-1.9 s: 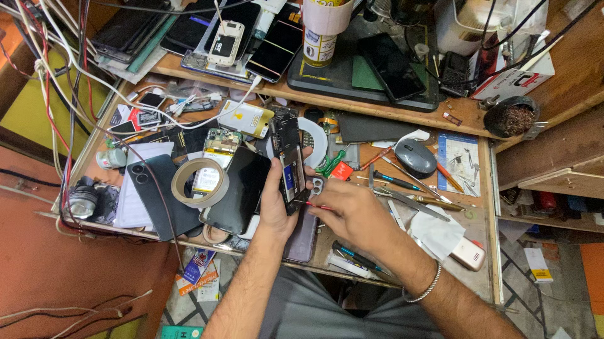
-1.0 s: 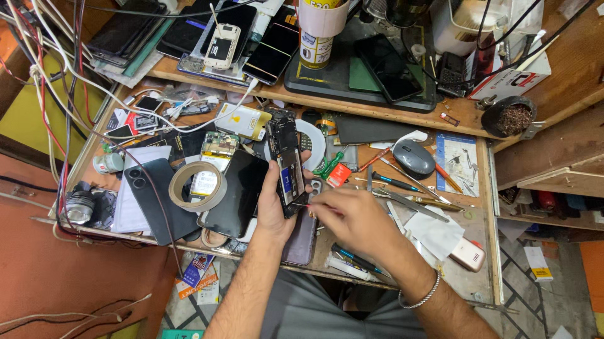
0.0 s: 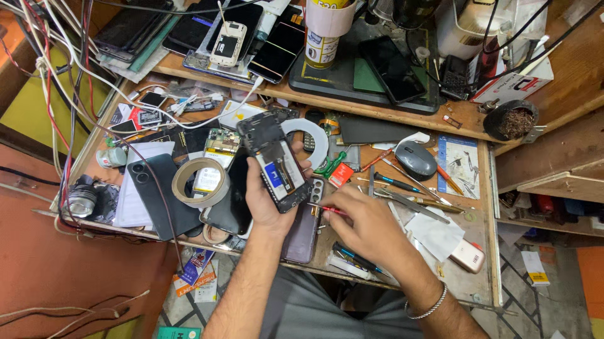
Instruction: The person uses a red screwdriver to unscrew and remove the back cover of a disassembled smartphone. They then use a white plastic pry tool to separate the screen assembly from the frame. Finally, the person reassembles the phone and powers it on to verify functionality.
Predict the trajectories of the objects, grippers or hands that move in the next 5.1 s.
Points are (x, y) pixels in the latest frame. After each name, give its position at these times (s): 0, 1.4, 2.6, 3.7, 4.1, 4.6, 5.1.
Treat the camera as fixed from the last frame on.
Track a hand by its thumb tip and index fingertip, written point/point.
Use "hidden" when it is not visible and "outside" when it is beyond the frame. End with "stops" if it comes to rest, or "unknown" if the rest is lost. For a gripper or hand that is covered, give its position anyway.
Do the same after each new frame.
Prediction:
opened black smartphone with exposed battery: (274, 162) (276, 161) (288, 161) stops
red screwdriver: (332, 210) (336, 202) (324, 200) (337, 199) (325, 202) (320, 198) (320, 198)
left hand: (248, 158)/(284, 140) (249, 155)/(290, 136) (269, 159)/(299, 145) (268, 158)/(303, 144) (271, 158)/(305, 144) (272, 159)/(298, 144) (271, 159)/(299, 145)
right hand: (327, 216)/(326, 206) (325, 203)/(323, 193) (322, 218)/(320, 195) (324, 201)/(327, 191) (322, 210)/(320, 197) (319, 201)/(324, 198) (319, 202)/(314, 182)

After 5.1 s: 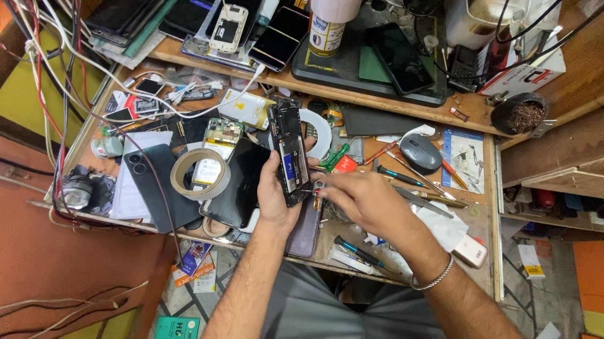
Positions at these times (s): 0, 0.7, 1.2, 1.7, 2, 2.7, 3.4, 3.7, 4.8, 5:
opened black smartphone with exposed battery: (290, 153) (280, 153) (284, 154) (275, 152) (278, 151) (291, 155) (288, 156) (286, 154) (267, 152) (271, 153)
red screwdriver: (323, 192) (332, 192) (308, 192) (335, 195) (346, 194) (325, 188) (329, 190) (326, 188) (329, 180) (317, 185)
left hand: (273, 152)/(301, 137) (260, 152)/(289, 131) (267, 153)/(299, 138) (253, 154)/(288, 131) (255, 153)/(294, 127) (283, 156)/(306, 141) (280, 157)/(302, 142) (278, 155)/(295, 137) (251, 155)/(275, 133) (254, 155)/(284, 135)
right hand: (321, 196)/(317, 176) (322, 198)/(328, 188) (305, 197)/(309, 189) (333, 199)/(324, 180) (337, 193)/(340, 187) (325, 194)/(335, 194) (324, 196)/(322, 186) (321, 200)/(324, 170) (319, 185)/(322, 172) (305, 188)/(306, 179)

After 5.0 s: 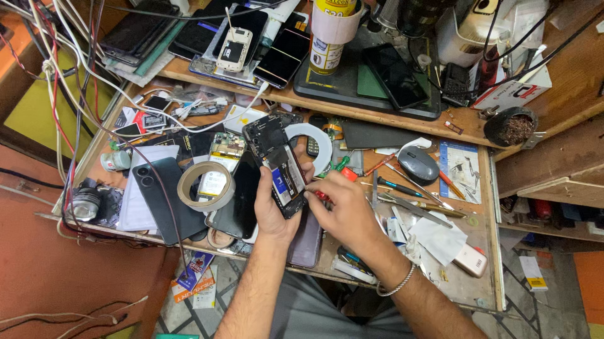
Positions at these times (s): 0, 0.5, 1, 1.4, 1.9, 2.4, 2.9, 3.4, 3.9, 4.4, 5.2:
opened black smartphone with exposed battery: (276, 165) (262, 165) (265, 163) (266, 164) (266, 164) (274, 165) (276, 165) (276, 165) (275, 165) (265, 164) (257, 164)
red screwdriver: (320, 195) (323, 207) (344, 202) (344, 202) (342, 202) (327, 199) (322, 200) (328, 199) (328, 200) (329, 194) (320, 206)
small black phone bottom cover: (294, 206) (287, 200) (290, 201) (291, 202) (290, 203) (291, 204) (290, 205) (289, 205) (289, 204) (287, 203) (282, 201)
left hand: (259, 167)/(288, 147) (241, 172)/(267, 143) (235, 165)/(273, 140) (236, 165)/(273, 142) (236, 165)/(274, 142) (260, 165)/(283, 149) (264, 164)/(285, 150) (260, 164)/(283, 149) (261, 164)/(283, 148) (246, 165)/(272, 145) (233, 166)/(263, 146)
right hand: (308, 198)/(309, 189) (312, 212)/(310, 198) (332, 203)/(333, 196) (331, 203)/(331, 195) (331, 203)/(331, 196) (322, 200)/(334, 203) (315, 206)/(319, 198) (318, 205)/(324, 191) (317, 209)/(315, 184) (323, 200)/(324, 187) (309, 210)/(318, 210)

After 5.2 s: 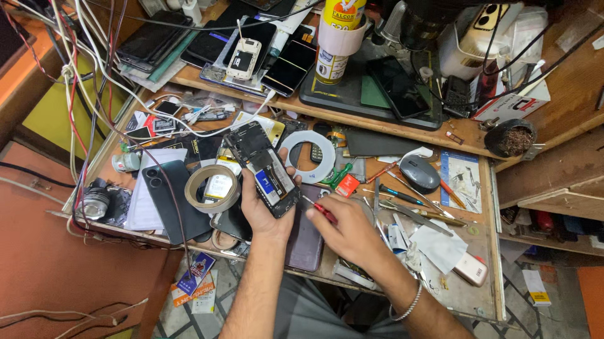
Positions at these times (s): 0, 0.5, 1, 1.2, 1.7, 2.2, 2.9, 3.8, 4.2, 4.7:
opened black smartphone with exposed battery: (262, 169) (272, 168) (277, 168) (285, 170) (292, 170) (286, 170) (285, 168) (273, 168) stops
red screwdriver: (322, 210) (336, 215) (333, 213) (323, 212) (327, 212) (331, 209) (329, 211) hidden hidden (334, 218)
small black phone bottom cover: (286, 204) (292, 205) (293, 206) (297, 208) (303, 208) (298, 208) (298, 205) (293, 204) stops
left hand: (240, 170)/(269, 151) (249, 169)/(279, 150) (258, 168)/(282, 150) (272, 168)/(293, 154) (276, 169)/(299, 156) (271, 167)/(293, 154) (270, 166)/(293, 154) (253, 168)/(278, 150) stops
right hand: (312, 213)/(320, 214) (325, 217)/(328, 210) (321, 217)/(325, 209) (322, 215)/(327, 216) (324, 221)/(328, 214) (325, 220)/(327, 191) (324, 225)/(322, 196) (317, 224)/(322, 218) (327, 223)/(315, 196) (319, 221)/(318, 211)

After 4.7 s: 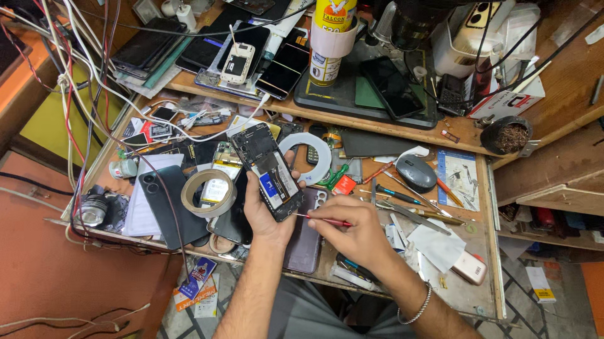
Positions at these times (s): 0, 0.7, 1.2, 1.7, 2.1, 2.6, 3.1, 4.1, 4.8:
opened black smartphone with exposed battery: (267, 171) (274, 171) (286, 171) (291, 173) (293, 169) (293, 169) (279, 170) stops
red screwdriver: (328, 220) (313, 218) (321, 217) (321, 219) (323, 219) (323, 217) (320, 215) (317, 224) (319, 223)
small black phone bottom cover: (288, 207) (290, 208) (297, 209) (299, 212) (299, 208) (300, 208) (294, 206) stops
left hand: (247, 172)/(274, 153) (257, 171)/(279, 154) (271, 170)/(293, 156) (272, 170)/(297, 154) (275, 169)/(301, 156) (276, 170)/(301, 157) (257, 169)/(286, 152) stops
right hand: (313, 224)/(312, 214) (310, 226)/(306, 214) (312, 233)/(314, 206) (316, 224)/(317, 216) (318, 237)/(317, 207) (317, 235)/(315, 202) (317, 224)/(316, 211) (305, 230)/(306, 217) (306, 227)/(307, 218)

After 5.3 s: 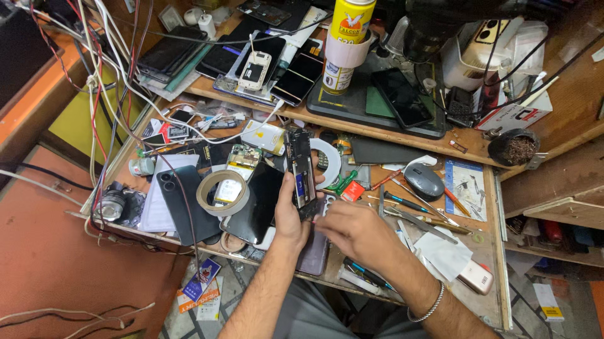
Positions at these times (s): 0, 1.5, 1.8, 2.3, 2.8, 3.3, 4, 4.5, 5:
opened black smartphone with exposed battery: (301, 174) (299, 175) (298, 175) (276, 173) (283, 173) (290, 176) (293, 177) (290, 177) (285, 177)
red screwdriver: (319, 224) (322, 223) (324, 223) (333, 216) (341, 209) (348, 203) (346, 204) (347, 208) (347, 229)
small black phone bottom cover: (309, 211) (307, 213) (307, 213) (296, 206) (302, 207) (310, 213) (311, 214) (313, 217) (315, 231)
left hand: (285, 171)/(310, 158) (284, 174)/(305, 159) (283, 173)/(304, 159) (253, 176)/(282, 151) (256, 175)/(292, 153) (262, 182)/(305, 159) (265, 184)/(314, 167) (266, 184)/(312, 170) (262, 177)/(296, 155)
right hand: (319, 234)/(317, 222) (321, 225)/(318, 216) (322, 231)/(319, 219) (323, 237)/(330, 230) (316, 235)/(323, 228) (315, 211)/(328, 200) (315, 210)/(324, 196) (321, 209)/(337, 210) (321, 236)/(324, 224)

